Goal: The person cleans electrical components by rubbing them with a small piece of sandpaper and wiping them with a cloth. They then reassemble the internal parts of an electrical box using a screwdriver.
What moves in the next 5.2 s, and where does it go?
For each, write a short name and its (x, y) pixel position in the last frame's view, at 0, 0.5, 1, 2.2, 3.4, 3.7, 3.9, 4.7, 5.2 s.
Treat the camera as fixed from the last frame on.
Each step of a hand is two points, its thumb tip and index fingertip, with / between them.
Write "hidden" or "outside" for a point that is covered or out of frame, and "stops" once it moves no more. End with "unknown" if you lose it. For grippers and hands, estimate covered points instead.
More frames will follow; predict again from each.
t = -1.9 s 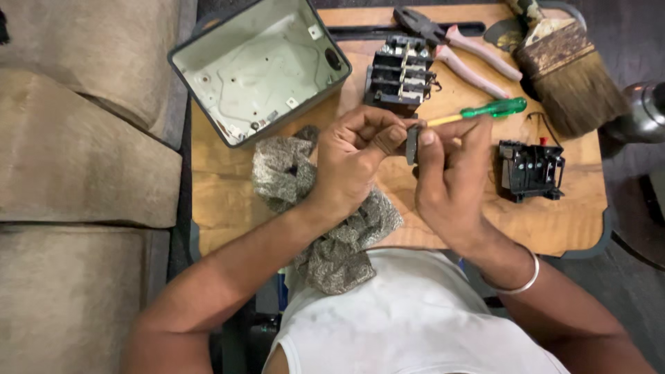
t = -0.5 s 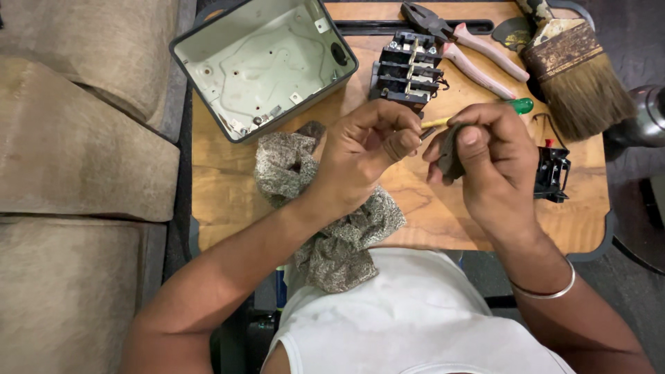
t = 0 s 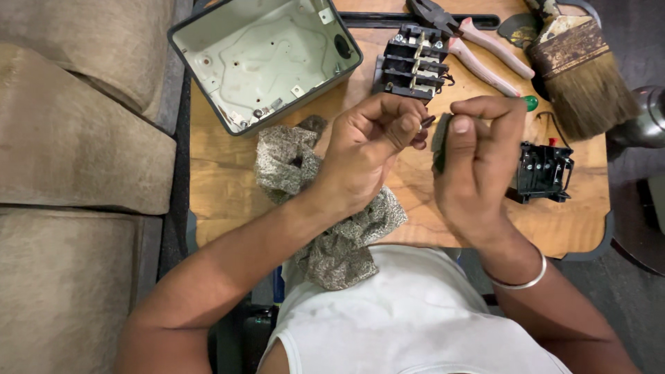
small dark gray sandpaper piece: (442, 142) (421, 127) (430, 138) (468, 110) (438, 113) (436, 123) (438, 107) (442, 110) (445, 111)
small metal electrical contact: (426, 123) (412, 122) (418, 121) (418, 126) (405, 116) (406, 114) (408, 115) (415, 122) (420, 126)
left hand: (412, 121)/(418, 116) (401, 115)/(406, 114) (404, 117)/(413, 114) (400, 124)/(408, 120) (392, 111)/(399, 105) (392, 108)/(398, 97) (397, 111)/(402, 99) (410, 125)/(409, 110) (417, 138)/(417, 120)
right hand: (461, 117)/(461, 115) (441, 110)/(450, 108) (450, 119)/(458, 117) (472, 94)/(486, 77) (460, 112)/(458, 116) (458, 130)/(445, 121) (433, 112)/(462, 84) (451, 94)/(461, 97) (454, 89)/(458, 95)

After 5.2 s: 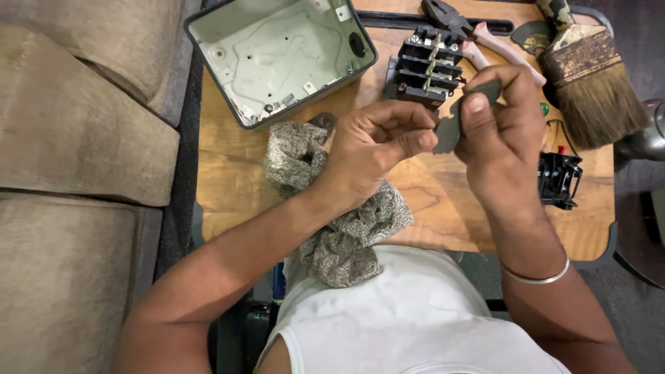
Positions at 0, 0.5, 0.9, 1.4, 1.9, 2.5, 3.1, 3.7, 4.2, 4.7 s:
small dark gray sandpaper piece: (460, 115) (473, 111) (481, 110) (468, 116) (471, 111) (458, 123) (465, 117) (474, 112) (468, 115) (460, 117)
left hand: (430, 140)/(432, 123) (430, 138)/(432, 125) (433, 139)/(436, 122) (433, 139)/(434, 125) (429, 134)/(432, 124) (429, 132)/(436, 124) (422, 130)/(432, 121) (419, 126)/(431, 119) stops
right hand: (472, 94)/(474, 100) (483, 87)/(481, 92) (496, 85)/(493, 93) (480, 92)/(477, 98) (482, 90)/(480, 95) (471, 97)/(472, 102) (478, 97)/(474, 106) (489, 91)/(486, 97) (488, 95)/(484, 102) (478, 93)/(474, 99)

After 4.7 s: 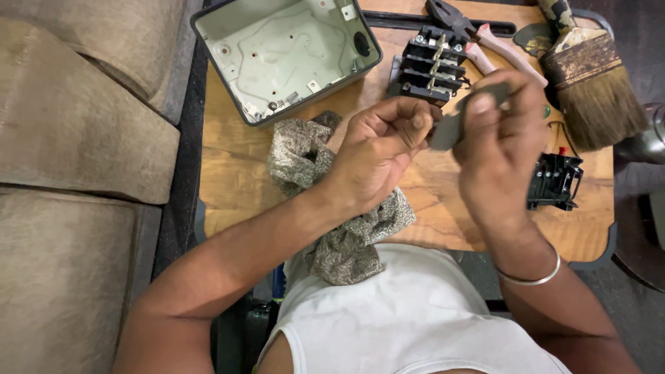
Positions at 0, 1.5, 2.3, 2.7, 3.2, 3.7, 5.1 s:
small dark gray sandpaper piece: (463, 115) (461, 113) (473, 108) (458, 113) (466, 111) (469, 110) (479, 108)
left hand: (423, 122)/(429, 121) (418, 119)/(422, 113) (417, 116)/(432, 118) (417, 116)/(427, 124) (418, 114)/(428, 119) (415, 113)/(428, 119) (435, 125)/(445, 102)
right hand: (482, 91)/(477, 98) (477, 96)/(479, 99) (489, 98)/(485, 102) (476, 94)/(474, 99) (483, 97)/(480, 101) (484, 98)/(485, 103) (499, 91)/(507, 93)

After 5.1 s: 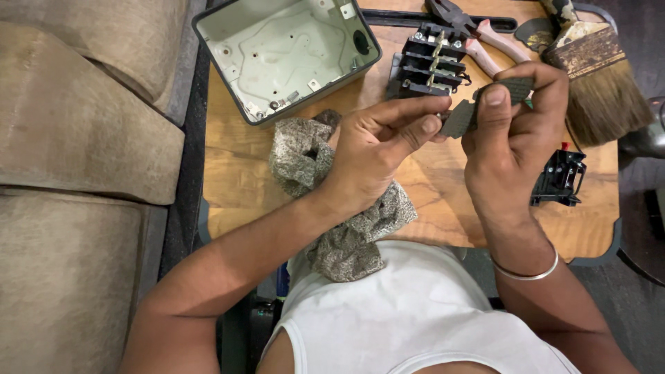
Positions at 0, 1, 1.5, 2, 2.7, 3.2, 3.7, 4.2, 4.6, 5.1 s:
small dark gray sandpaper piece: (478, 106) (467, 111) (473, 106) (487, 101) (466, 110) (466, 110) (458, 109) (464, 105) (479, 107) (468, 108)
left hand: (434, 124)/(444, 101) (434, 125)/(442, 109) (430, 119)/(438, 104) (434, 123)/(444, 110) (431, 116)/(439, 107) stops
right hand: (498, 89)/(506, 91) (481, 94)/(484, 91) (487, 87)/(489, 94) (499, 87)/(502, 91) (480, 92)/(486, 92) (481, 88)/(481, 93) (472, 87)/(472, 89) (484, 85)/(482, 88) (499, 85)/(491, 88) (485, 88)/(479, 94)

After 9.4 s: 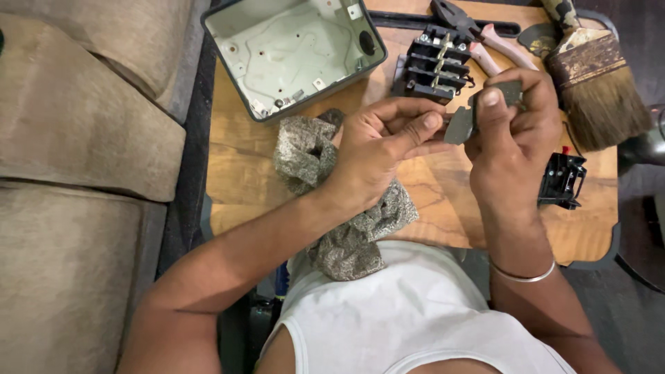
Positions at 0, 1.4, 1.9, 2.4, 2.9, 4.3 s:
small dark gray sandpaper piece: (475, 110) (494, 127) (477, 120) (440, 171) (408, 189) (408, 189)
small metal electrical contact: (444, 119) (429, 111) (431, 116) (428, 114) hidden (364, 161)
gray speckled cloth: (345, 203) (345, 203) (345, 203) (345, 203) (362, 197) (366, 198)
left hand: (431, 119)/(440, 110) (411, 102)/(426, 99) (416, 106)/(427, 109) (412, 104)/(429, 109) (381, 176)/(390, 170) (348, 160)/(358, 155)
right hand: (485, 93)/(487, 96) (501, 116)/(507, 114) (497, 102)/(499, 103) (438, 148)/(462, 127) (419, 167)/(421, 154) (381, 210)/(396, 193)

